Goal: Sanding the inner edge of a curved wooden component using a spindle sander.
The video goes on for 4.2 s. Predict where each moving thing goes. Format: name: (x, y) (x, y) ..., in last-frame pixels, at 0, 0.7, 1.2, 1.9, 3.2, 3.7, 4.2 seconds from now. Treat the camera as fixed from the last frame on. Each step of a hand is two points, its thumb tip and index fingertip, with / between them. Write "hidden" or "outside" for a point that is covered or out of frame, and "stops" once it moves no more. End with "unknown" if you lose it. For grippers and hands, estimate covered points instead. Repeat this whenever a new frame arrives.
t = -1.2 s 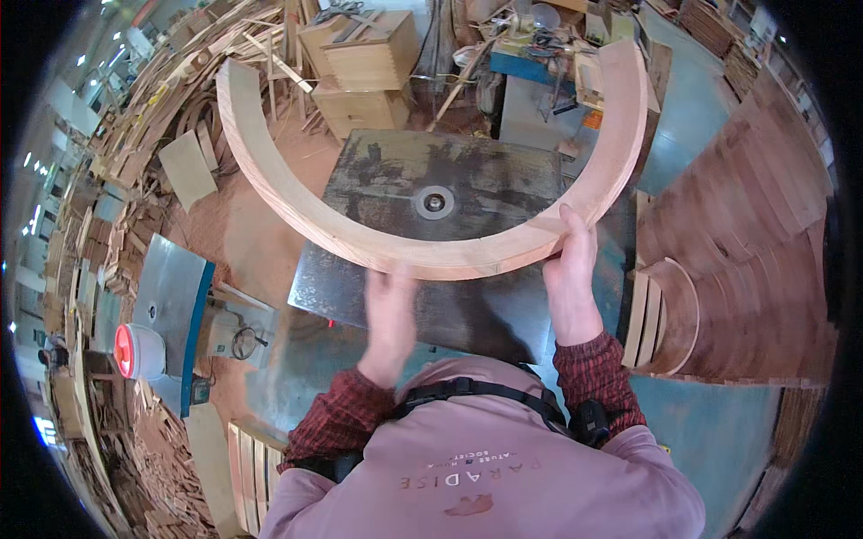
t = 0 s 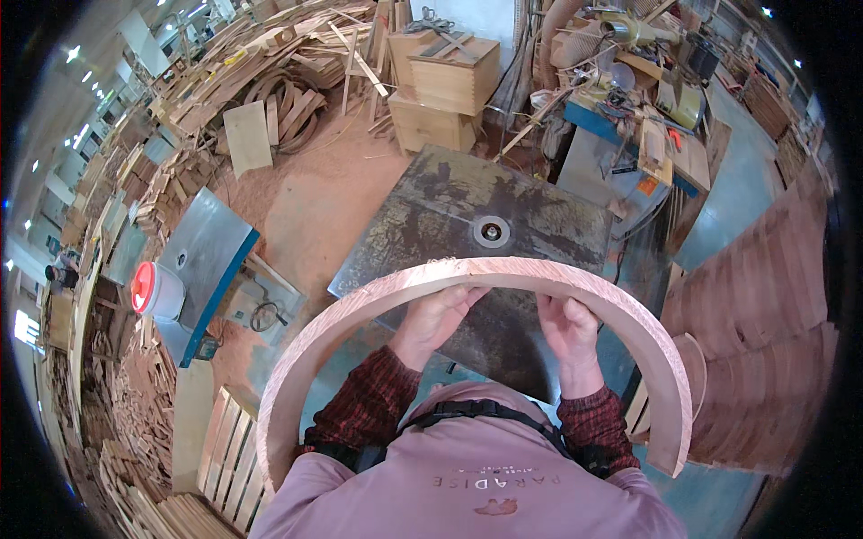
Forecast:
curved semicircular wooden component: (483, 272) (475, 279) (448, 291) (474, 312) (532, 248) (535, 255) (502, 262)
left hand: (459, 290)/(476, 262) (462, 298)/(474, 267) (412, 341)/(417, 247) (402, 326)/(429, 267) (395, 280)/(404, 248) (403, 282)/(416, 244) (397, 280)/(396, 255)
right hand: (571, 309)/(569, 271) (569, 311)/(564, 280) (549, 296)/(540, 278) (561, 302)/(550, 289) (606, 300)/(605, 271) (607, 306)/(605, 278) (542, 313)/(553, 293)

